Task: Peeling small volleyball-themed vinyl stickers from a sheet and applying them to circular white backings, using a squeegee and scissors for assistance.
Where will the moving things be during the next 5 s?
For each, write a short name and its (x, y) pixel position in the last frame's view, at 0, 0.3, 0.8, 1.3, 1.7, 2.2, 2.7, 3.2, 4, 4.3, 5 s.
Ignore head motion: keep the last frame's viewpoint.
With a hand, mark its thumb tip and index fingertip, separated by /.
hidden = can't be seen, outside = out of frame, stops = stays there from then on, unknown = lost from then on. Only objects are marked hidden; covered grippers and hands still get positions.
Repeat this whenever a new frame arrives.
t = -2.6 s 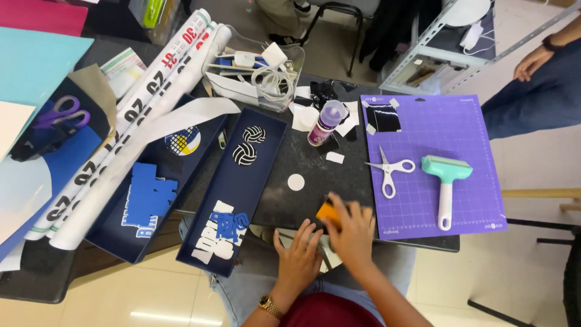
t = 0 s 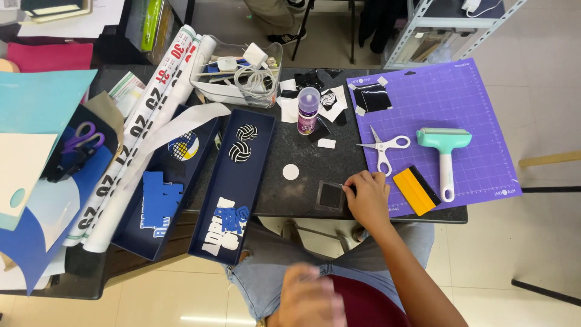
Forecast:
clear transfer tape with black volleyball sticker: (330, 196) (329, 196) (327, 204) (329, 203) (323, 208) (315, 208) (293, 192) (323, 186) (342, 197) (332, 200) (330, 206)
white square liner paper: hidden hidden hidden hidden hidden (341, 173) (334, 89) stops
right hand: (344, 187)/(346, 188) (339, 194)/(341, 196) (331, 215)/(332, 215) (334, 203)/(335, 201) (332, 199)/(334, 194) (356, 171)/(355, 173) (337, 102)/(343, 99) (324, 211)/(330, 206) (337, 217)/(336, 209) (338, 217)/(333, 212) (340, 211)/(335, 212)

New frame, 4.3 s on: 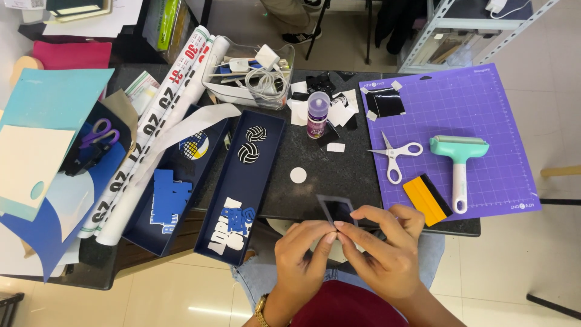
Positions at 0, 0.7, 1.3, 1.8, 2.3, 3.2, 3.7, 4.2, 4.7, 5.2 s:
clear transfer tape with black volleyball sticker: (337, 211) (335, 216) (331, 204) (328, 213) (344, 209) (339, 209) (337, 203) (334, 200) stops
left hand: (332, 232)/(340, 232) (332, 231)/(337, 232) (330, 228)/(334, 227) (329, 226)/(336, 226) (328, 225)/(335, 230) (323, 223)/(329, 226) (324, 222)/(329, 227) (324, 221)/(330, 217) (322, 215)/(328, 215) (333, 223)/(323, 209)
right hand: (342, 228)/(337, 223) (345, 221)/(340, 222) (330, 231)/(336, 222) (341, 220)/(338, 220) (353, 216)/(352, 218) (354, 217)/(353, 214) (347, 220)/(348, 211) (340, 219)/(340, 211) (343, 215)/(341, 206) (344, 213)/(341, 207)

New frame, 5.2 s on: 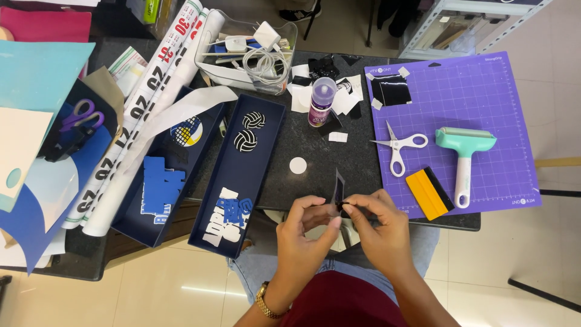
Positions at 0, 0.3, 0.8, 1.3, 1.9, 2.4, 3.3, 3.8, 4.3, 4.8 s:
clear transfer tape with black volleyball sticker: (338, 193) (340, 194) (342, 196) (344, 197) (343, 195) (339, 197) (338, 201) (337, 204) stops
black excess vinyl scrap: hidden hidden hidden hidden hidden (343, 202) (351, 208) (356, 213) (359, 211) (363, 210)
left hand: (337, 221)/(327, 205) (336, 216)/(324, 201) (336, 214)/(324, 203) (332, 213)/(322, 195) (339, 215)/(320, 191) (330, 211)/(310, 187) (328, 211)/(311, 187) stops
right hand: (347, 209)/(344, 202) (345, 212)/(343, 204) (341, 213)/(340, 207) (347, 213)/(347, 205) (346, 212)/(346, 203) (348, 210)/(348, 203) (357, 208)/(357, 202) (363, 207)/(362, 201) (370, 204)/(369, 199) (375, 201)/(374, 196)

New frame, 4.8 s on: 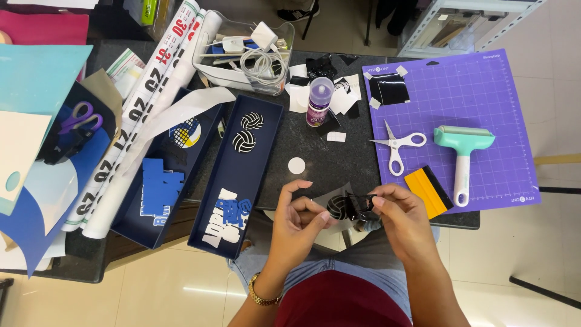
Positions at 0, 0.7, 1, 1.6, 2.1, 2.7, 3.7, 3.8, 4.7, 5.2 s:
clear transfer tape with black volleyball sticker: (338, 206) (336, 204) (335, 203) (335, 202) (336, 202) (362, 217) (359, 215) (359, 215) (353, 220) (352, 220)
black excess vinyl scrap: (362, 208) (366, 204) (367, 203) (369, 203) (362, 207) (383, 207) (373, 222) (374, 222) (388, 219) (376, 211)
left hand: (326, 214)/(312, 187) (324, 213)/(309, 186) (323, 212)/(309, 185) (323, 210)/(310, 186) (330, 215)/(327, 196) (338, 258)/(336, 192) (347, 210)/(352, 207) (347, 209)/(352, 206) (341, 204)/(342, 213) (340, 202)/(342, 211)
right hand: (374, 199)/(373, 195) (383, 194)/(380, 190) (386, 194)/(383, 189) (389, 192)/(386, 188) (365, 206)/(376, 199) (392, 204)/(410, 201) (352, 219)/(386, 234) (355, 215)/(388, 235) (373, 208)/(397, 224) (383, 205)/(403, 220)

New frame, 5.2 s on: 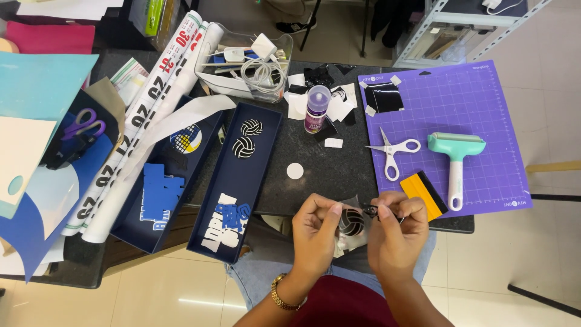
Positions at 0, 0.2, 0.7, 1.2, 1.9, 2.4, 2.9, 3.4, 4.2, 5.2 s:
clear transfer tape with black volleyball sticker: (350, 222) (345, 218) (286, 220) (293, 215) (293, 198) (299, 198) (308, 218) (310, 235) (328, 235) (408, 205)
black excess vinyl scrap: (374, 212) (383, 203) (372, 102) (318, 71) (322, 76) (316, 75) (316, 75) (316, 75) (316, 75) hidden
left hand: (339, 204)/(341, 213) (332, 201)/(334, 211) (274, 208)/(275, 215) (283, 205)/(286, 213) (278, 191)/(287, 192) (282, 192)/(292, 191) (295, 216)/(307, 215) (303, 253)/(292, 237) (325, 249)/(304, 260) (335, 207)/(327, 185)
right hand: (381, 207)/(400, 221) (395, 200)/(407, 208) (359, 128)/(363, 126) (314, 77)/(322, 79) (330, 85)/(325, 75) (332, 177)/(332, 160) (313, 213)/(315, 216) (343, 207)/(333, 220) (350, 227)/(348, 223) (429, 212)/(430, 205)

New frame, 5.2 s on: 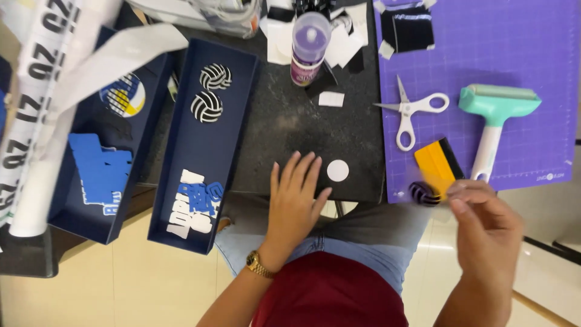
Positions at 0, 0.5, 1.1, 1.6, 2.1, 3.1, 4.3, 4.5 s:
clear transfer tape with black volleyball sticker: (425, 193) (435, 192) (422, 192) (376, 200) (351, 194) (339, 170) stops
left hand: (330, 189)/(321, 161) (337, 200)/(337, 174) (351, 206)/(341, 176) (337, 215)/(339, 190) (339, 197)/(335, 195) (324, 172)/(321, 179) stops
right hand: (453, 204)/(456, 197) (464, 199)/(467, 195) (450, 197)/(451, 194) (402, 206)/(401, 202) (368, 197)/(371, 198) (353, 162)/(359, 169) stops

